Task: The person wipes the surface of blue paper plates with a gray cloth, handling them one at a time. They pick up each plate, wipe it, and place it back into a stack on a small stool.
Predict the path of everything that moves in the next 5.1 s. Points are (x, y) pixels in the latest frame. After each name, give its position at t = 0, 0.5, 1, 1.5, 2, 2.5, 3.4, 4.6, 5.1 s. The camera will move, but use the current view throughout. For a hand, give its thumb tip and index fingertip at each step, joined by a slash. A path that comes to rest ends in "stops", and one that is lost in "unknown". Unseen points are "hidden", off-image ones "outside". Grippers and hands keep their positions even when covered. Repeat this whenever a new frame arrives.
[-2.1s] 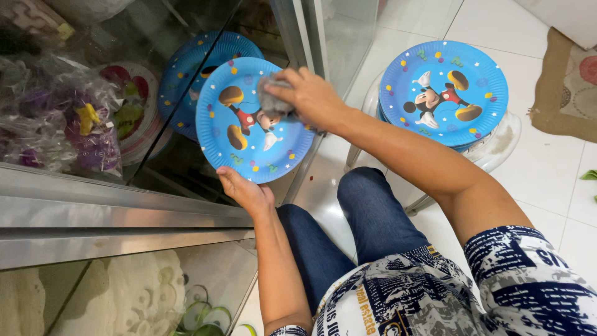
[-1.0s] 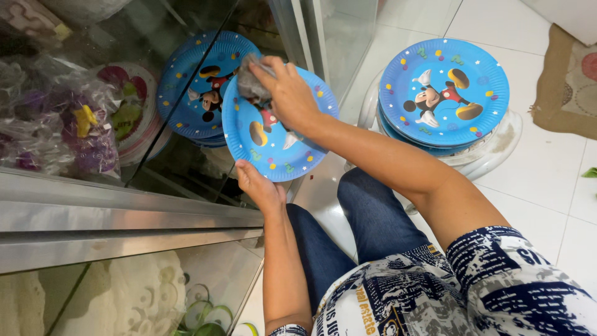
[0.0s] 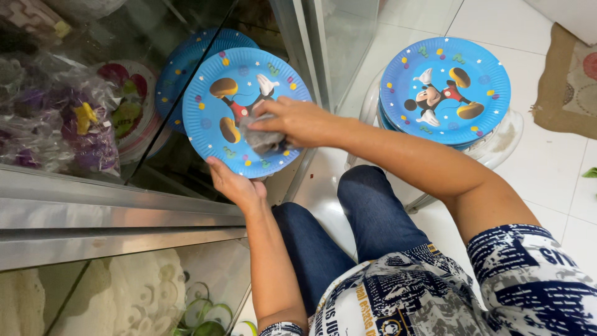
gray cloth: (263, 133) (319, 79) (449, 65) (477, 79) (473, 81) (467, 86) (466, 85) (462, 83) (360, 106)
blue Mickey Mouse paper plate: (247, 112) (218, 102) (211, 94) (207, 80) (214, 75) stops
blue Mickey Mouse paper plate: (445, 91) (445, 91) (445, 91) (445, 91) (445, 91) (445, 91) (446, 88) (448, 88) (374, 76)
left hand: (207, 154)/(210, 141) (188, 151)/(188, 134) (209, 141)/(203, 137) (211, 125)/(183, 132) (304, 120)/(300, 107) (379, 111)/(380, 103) (379, 99)/(380, 89) (413, 102)/(397, 86) (326, 119)/(334, 111)
right hand: (291, 135)/(251, 129) (342, 96)/(311, 69) (444, 74)/(442, 33) (470, 84)/(476, 48) (468, 84)/(476, 49) (463, 91)/(471, 58) (461, 90)/(468, 57) (455, 88)/(462, 57) (363, 120)/(350, 94)

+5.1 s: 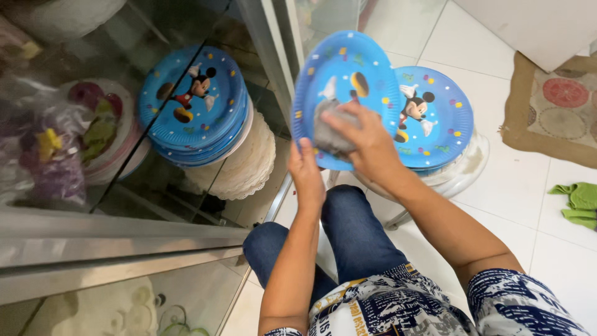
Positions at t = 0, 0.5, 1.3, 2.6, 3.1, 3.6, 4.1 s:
gray cloth: (334, 129) (286, 92) (219, 159) (258, 181) (262, 107) (215, 131) (205, 139)
blue Mickey Mouse paper plate: (346, 101) (274, 136) (252, 141) (224, 144) (246, 145) (253, 145) (253, 146)
left hand: (302, 139)/(310, 131) (234, 178)/(240, 165) (208, 180)/(234, 174) (194, 191)/(200, 176) (204, 198)/(211, 175) (212, 185)/(221, 172) (213, 189)/(214, 175)
right hand: (338, 142)/(324, 117) (303, 103)/(278, 80) (235, 157)/(205, 149) (285, 174)/(250, 182) (286, 111)/(257, 95) (242, 139)/(208, 120) (221, 141)/(196, 131)

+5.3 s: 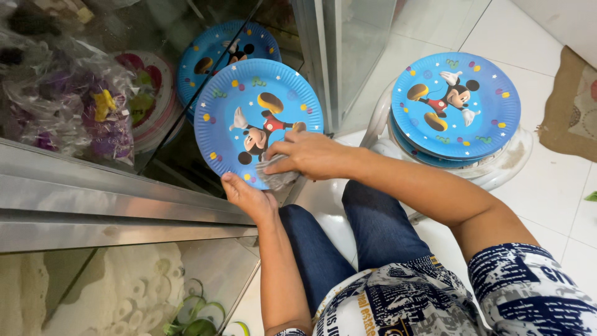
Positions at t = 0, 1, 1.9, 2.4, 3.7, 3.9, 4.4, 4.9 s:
gray cloth: (277, 172) (263, 86) (271, 102) (276, 172) (239, 121) (244, 104) (253, 135) (277, 133)
blue Mickey Mouse paper plate: (258, 123) (294, 127) (278, 129) (263, 125) (287, 128) (282, 126) (263, 116) (254, 105)
left hand: (223, 170)/(224, 156) (247, 173)/(253, 154) (235, 168)/(239, 155) (228, 170)/(229, 158) (242, 166)/(252, 155) (238, 164)/(246, 153) (229, 159)/(227, 147) (217, 148)/(216, 135)
right hand: (300, 164)/(270, 172) (297, 93)/(260, 72) (290, 111)/(269, 91) (299, 166)/(269, 173) (261, 119)/(234, 108) (261, 108)/(239, 93) (266, 148)/(244, 124) (304, 138)/(271, 126)

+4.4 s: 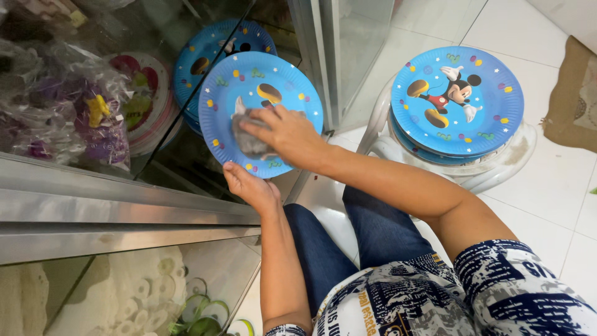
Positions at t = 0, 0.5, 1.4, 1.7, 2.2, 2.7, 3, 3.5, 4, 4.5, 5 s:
gray cloth: (252, 134) (276, 132) (430, 75) (459, 78) (466, 95) (466, 98) (465, 98) (462, 99) (453, 103) (388, 74) (317, 134)
blue Mickey Mouse paper plate: (261, 115) (252, 103) (222, 81) (222, 75) stops
blue Mickey Mouse paper plate: (457, 101) (457, 101) (457, 101) (457, 101) (457, 101) (457, 101) (457, 101) (462, 103) (452, 106) (407, 78) (305, 93)
left hand: (228, 159)/(225, 146) (216, 148)/(215, 135) (224, 116)/(203, 115) (220, 117)/(187, 126) (339, 121)/(334, 106) (397, 123)/(387, 108) (403, 122)/(395, 104) (432, 119)/(413, 93) (433, 113)/(408, 101) (360, 110)/(365, 102) (270, 133)/(268, 119)
right hand: (265, 147)/(242, 123) (303, 136)/(269, 125) (441, 86)/(425, 48) (459, 92)/(457, 52) (465, 104)/(468, 67) (465, 106)/(466, 71) (462, 106)/(464, 71) (458, 104)/(465, 71) (450, 107)/(456, 74) (385, 99)/(389, 55) (334, 141)/(305, 126)

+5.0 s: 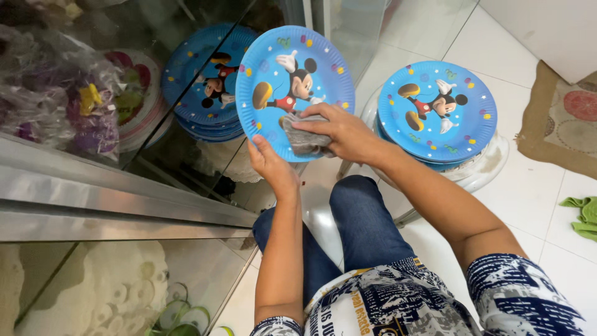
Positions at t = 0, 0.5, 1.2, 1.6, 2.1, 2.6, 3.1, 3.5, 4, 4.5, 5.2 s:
gray cloth: (305, 133) (305, 53) (247, 99) (256, 81) (251, 153) (288, 81) (254, 89) (258, 82) (246, 124) (278, 154) (273, 71)
blue Mickey Mouse paper plate: (295, 93) (297, 112) (283, 115) (290, 119) (262, 113) (277, 119) (294, 123) (278, 123) (267, 116) (251, 114) (280, 122)
left hand: (259, 130)/(259, 117) (248, 147)/(247, 132) (234, 157)/(244, 141) (239, 156)/(247, 139) (219, 153)/(222, 138) (229, 155)/(233, 141) (242, 155)/(252, 141) (233, 157)/(233, 143) (226, 156)/(223, 144) (211, 156)/(213, 142) (231, 165)/(240, 146)
right hand: (322, 142)/(294, 126) (322, 73)/(302, 40) (271, 108)/(241, 85) (288, 105)/(254, 67) (279, 158)/(242, 141) (311, 99)/(283, 70) (275, 106)/(249, 79) (277, 97)/(255, 71) (270, 135)/(239, 113) (304, 151)/(269, 153) (300, 88)/(274, 56)

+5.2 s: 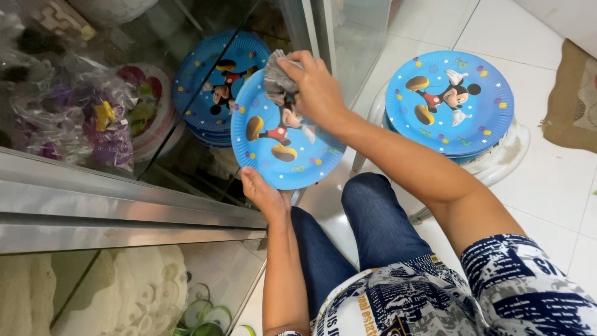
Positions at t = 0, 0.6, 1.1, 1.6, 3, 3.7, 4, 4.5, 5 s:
gray cloth: (280, 76) (254, 120) (278, 120) (284, 161) (468, 84) (470, 85) (464, 90) stops
blue Mickey Mouse paper plate: (289, 126) (288, 132) (282, 126) (270, 113) (223, 92) (224, 84) stops
left hand: (243, 171)/(252, 152) (244, 169)/(247, 153) (237, 165)/(237, 149) (228, 154)/(231, 140) (231, 125)/(196, 119) (240, 123)/(203, 122) (362, 128)/(360, 109) (394, 119)/(380, 100) (394, 114)/(386, 97)
right hand: (308, 90)/(280, 60) (276, 128)/(247, 110) (300, 133)/(271, 108) (308, 160)/(275, 158) (474, 94)/(465, 58) (464, 92)/(475, 55) (463, 98)/(468, 63) (456, 98)/(465, 65) (457, 99)/(464, 65)

